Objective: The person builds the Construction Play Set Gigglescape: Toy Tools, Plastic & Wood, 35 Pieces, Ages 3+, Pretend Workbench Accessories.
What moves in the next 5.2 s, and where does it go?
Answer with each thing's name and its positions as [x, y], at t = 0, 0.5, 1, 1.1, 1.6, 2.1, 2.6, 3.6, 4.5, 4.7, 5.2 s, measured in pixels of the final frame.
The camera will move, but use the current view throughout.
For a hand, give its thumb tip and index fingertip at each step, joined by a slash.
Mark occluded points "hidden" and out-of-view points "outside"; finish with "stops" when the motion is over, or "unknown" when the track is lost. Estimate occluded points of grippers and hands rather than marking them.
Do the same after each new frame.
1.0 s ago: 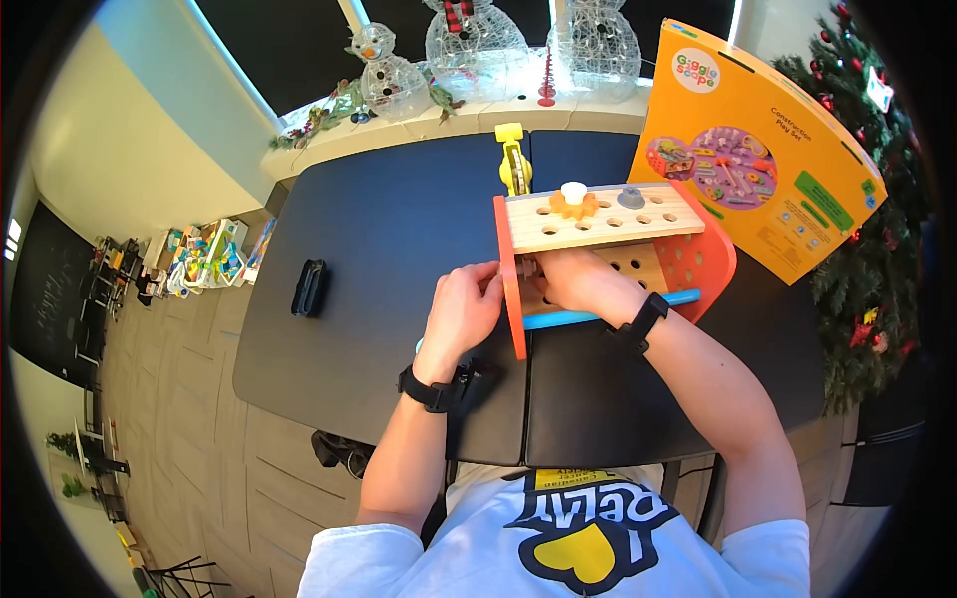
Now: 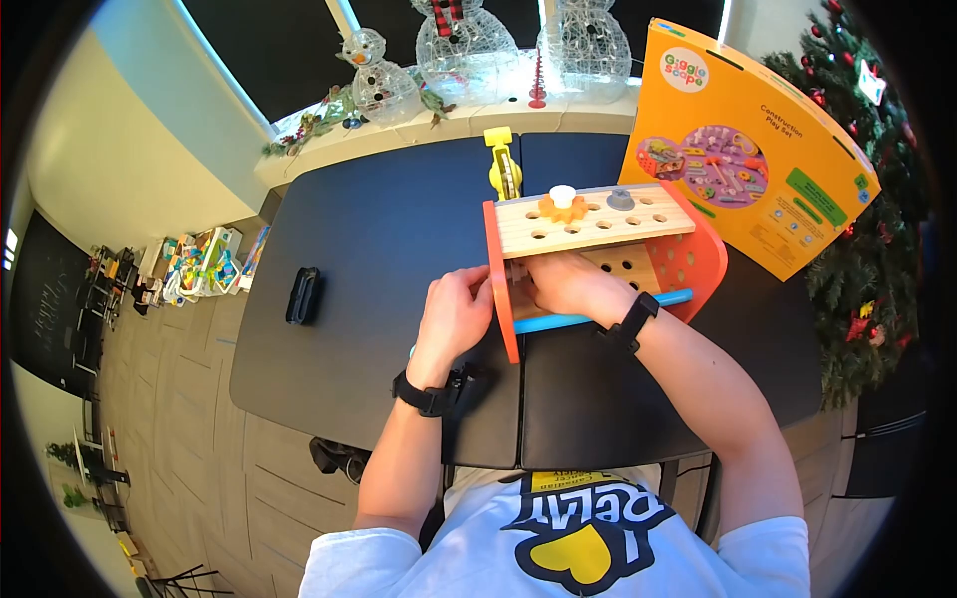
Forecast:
wooden toy workbench with red sides: [597, 257] [597, 257] [597, 257] [597, 257] [597, 257] [597, 257] [597, 257] [591, 259] [577, 212] [575, 217] [572, 228]
left hand: [493, 277]/[494, 271] [491, 277]/[495, 270] [492, 277]/[496, 271] [492, 278]/[496, 271] [491, 276]/[493, 270] [494, 276]/[494, 272] [494, 277]/[493, 273] [466, 230]/[489, 259] [484, 232]/[474, 197] [493, 266]/[471, 208] [476, 301]/[465, 277]
right hand: [524, 290]/[516, 267] [523, 285]/[514, 264] [523, 286]/[512, 268] [528, 283]/[517, 264] [524, 284]/[516, 266] [522, 281]/[514, 262] [521, 283]/[512, 260] [708, 204]/[711, 191] [676, 226]/[662, 190] [669, 243]/[664, 196] [675, 264]/[670, 219]

